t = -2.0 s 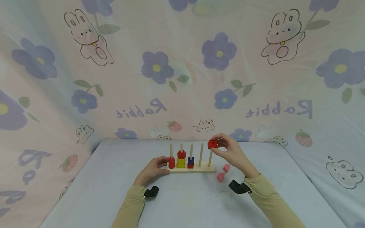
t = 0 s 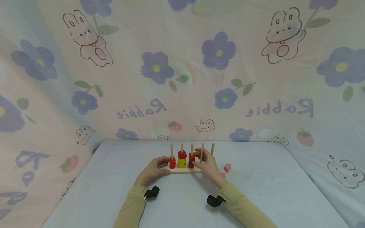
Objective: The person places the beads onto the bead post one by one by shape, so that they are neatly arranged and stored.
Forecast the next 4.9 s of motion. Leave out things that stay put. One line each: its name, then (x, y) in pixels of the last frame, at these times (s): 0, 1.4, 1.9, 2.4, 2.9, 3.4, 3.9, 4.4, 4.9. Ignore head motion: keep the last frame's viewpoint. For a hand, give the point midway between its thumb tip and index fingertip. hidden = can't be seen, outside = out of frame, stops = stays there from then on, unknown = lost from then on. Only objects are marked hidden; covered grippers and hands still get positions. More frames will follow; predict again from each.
pink wooden bead: (228, 167) (228, 167) (227, 168) (228, 168) (230, 170) (227, 151) (211, 143) (203, 143) (201, 154)
right hand: (195, 156) (228, 165) (229, 166) (229, 169) (232, 171) (229, 152) (213, 144) (205, 145) (204, 156)

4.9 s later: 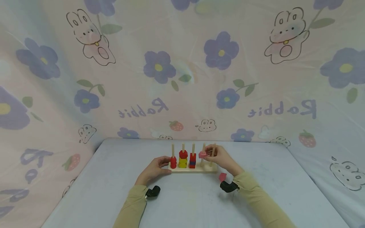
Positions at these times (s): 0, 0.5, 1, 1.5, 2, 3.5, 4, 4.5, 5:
pink wooden bead: (202, 155) (202, 163) stops
pink wooden bead: (222, 177) (222, 177) (222, 177) (222, 177) (222, 177) (227, 147) (211, 142) (204, 144) (204, 151)
right hand: (205, 156) (205, 165) (207, 164) (219, 166) (223, 176) (229, 148) (213, 143) (206, 145) (205, 153)

